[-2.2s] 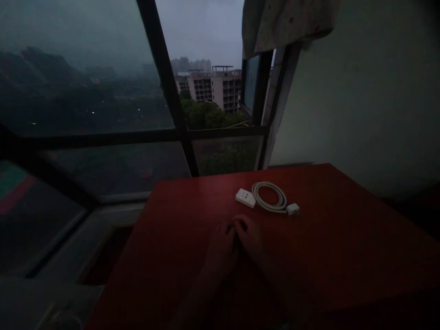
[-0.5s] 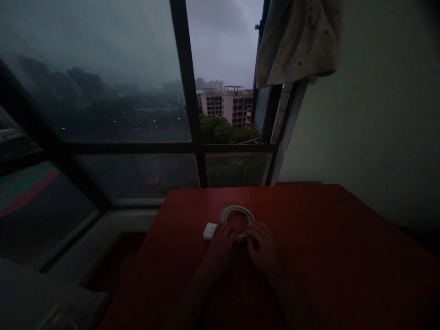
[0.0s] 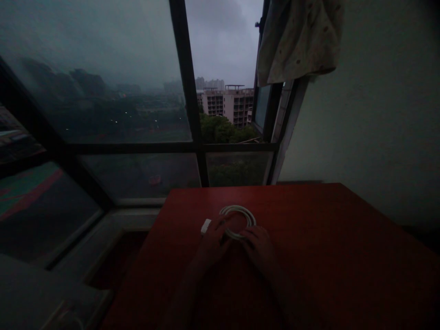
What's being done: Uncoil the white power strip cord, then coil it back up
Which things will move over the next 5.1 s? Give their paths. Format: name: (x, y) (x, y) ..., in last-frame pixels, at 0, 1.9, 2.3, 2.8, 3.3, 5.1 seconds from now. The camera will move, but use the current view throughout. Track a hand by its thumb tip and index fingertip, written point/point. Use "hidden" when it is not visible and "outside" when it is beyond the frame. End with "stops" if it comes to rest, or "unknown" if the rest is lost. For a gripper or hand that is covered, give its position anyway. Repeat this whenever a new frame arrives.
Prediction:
white power strip with cord: (234, 224) (255, 219) (256, 218) (255, 211) (254, 224) (270, 219)
left hand: (228, 239)/(233, 222) (228, 234)/(225, 224) (224, 235)/(227, 225) (192, 229)/(199, 226) (227, 230)/(232, 229) (208, 180)/(212, 187)
right hand: (244, 240)/(239, 234) (331, 224)/(327, 221) (245, 237)/(237, 226) (261, 209)/(257, 208) (263, 215)/(258, 215) (331, 172)/(313, 175)

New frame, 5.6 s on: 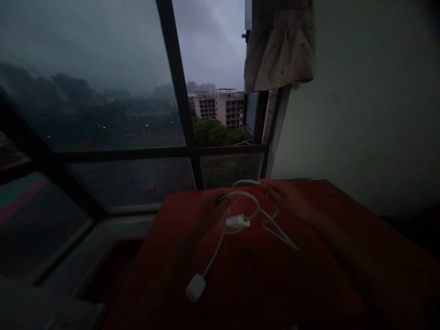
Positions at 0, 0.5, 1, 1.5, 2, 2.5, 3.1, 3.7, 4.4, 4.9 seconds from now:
white power strip with cord: (241, 222) (239, 223) (234, 209) (236, 215) (237, 209) (238, 216) (235, 221) (235, 228) (233, 230) (229, 222)
left hand: (233, 198)/(235, 200) (218, 193)/(223, 198) (201, 188)/(202, 186) (190, 190)/(187, 184) (209, 194)/(211, 190) (231, 197)/(232, 193) (221, 198)/(222, 206) (220, 207)/(219, 215) (222, 195)/(227, 197) (219, 194)/(226, 194)
right hand: (263, 186)/(255, 189) (271, 186)/(267, 188) (273, 203)/(272, 195) (276, 192)/(277, 184) (262, 190)/(253, 181) (244, 216)/(226, 207) (242, 210)/(239, 202) (243, 202)/(237, 203) (244, 221)/(245, 219) (245, 210)/(245, 208)

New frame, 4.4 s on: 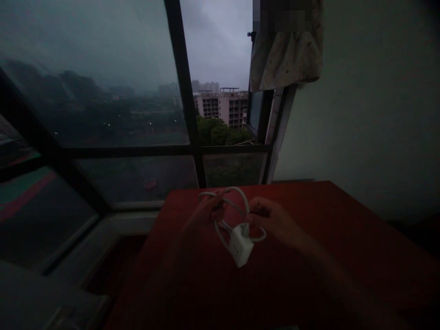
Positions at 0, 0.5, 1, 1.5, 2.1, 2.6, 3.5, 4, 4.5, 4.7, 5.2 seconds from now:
white power strip with cord: (235, 227) (231, 220) (228, 220) (228, 220) (230, 217) (234, 218) (229, 211) (232, 243) (231, 248) stops
left hand: (225, 193)/(230, 195) (222, 192)/(229, 192) (220, 191)/(231, 193) (222, 202)/(230, 206) (220, 212)/(225, 212) (213, 211)/(220, 209) (154, 197)/(155, 206) (193, 196)/(192, 202) (212, 203)/(211, 206) stops
right hand: (246, 219)/(248, 216) (248, 208)/(248, 206) (238, 223)/(234, 219) (239, 218)/(234, 204) (250, 211)/(247, 207) (260, 202)/(261, 198) (308, 198)/(311, 195) (293, 205)/(288, 203) (271, 215)/(266, 208) (272, 216)/(267, 209) (243, 261)/(238, 251)

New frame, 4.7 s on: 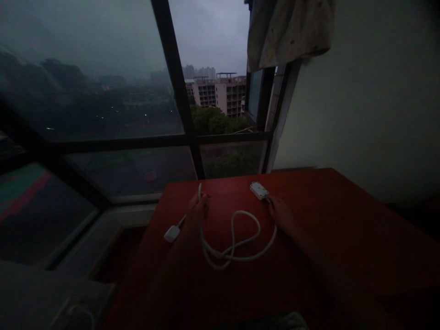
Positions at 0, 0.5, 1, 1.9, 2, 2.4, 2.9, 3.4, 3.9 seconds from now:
left hand: (208, 194)/(208, 197) (211, 196)/(209, 198) (208, 222)/(209, 227) (201, 215)/(202, 226) (200, 212)/(200, 223) (188, 201)/(188, 212) (193, 203)/(195, 212) (205, 200)/(207, 210) (212, 202)/(214, 211)
right hand: (272, 205)/(267, 198) (243, 251)/(238, 242) (231, 264)/(228, 262) (229, 261)/(226, 263) (230, 262)/(225, 263) (233, 262)/(229, 253) (263, 245)/(262, 234) (232, 252)/(233, 225) (239, 239)/(237, 220)

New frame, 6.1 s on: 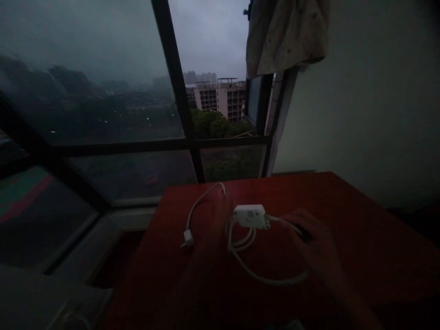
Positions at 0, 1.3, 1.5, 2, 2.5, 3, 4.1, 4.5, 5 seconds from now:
white power strip with cord: (245, 233) (229, 242) (227, 242) (226, 243) (225, 235) (234, 229) (241, 218) (252, 217) (251, 223)
right hand: (283, 224)/(279, 223) (250, 224)/(246, 229) (242, 221)/(240, 227) (234, 234)/(223, 224) (230, 230)/(223, 214) (296, 188)/(291, 187) (250, 197)/(250, 193) (281, 175)/(284, 170) (282, 189)/(284, 186)

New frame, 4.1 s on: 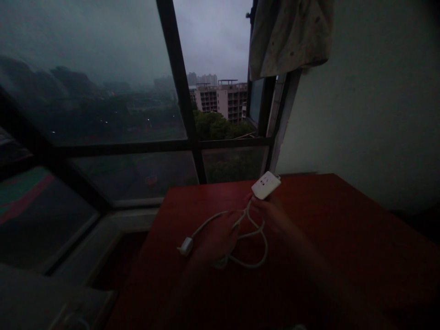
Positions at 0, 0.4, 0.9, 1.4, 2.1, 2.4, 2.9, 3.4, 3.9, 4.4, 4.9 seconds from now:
white power strip with cord: (245, 220) (256, 218) (254, 225) (255, 230) (240, 234) (241, 233) (237, 234) (233, 231) (229, 229) (229, 232) (230, 226)
right hand: (253, 199)/(254, 194) (285, 176)/(288, 172) (285, 190)/(287, 188) (269, 194)/(269, 191) (250, 213)/(248, 200) (250, 214)/(249, 202) (253, 206)/(255, 199) (256, 202)/(258, 191) (242, 218)/(234, 196) (243, 204)/(238, 205) (248, 214)/(245, 210)

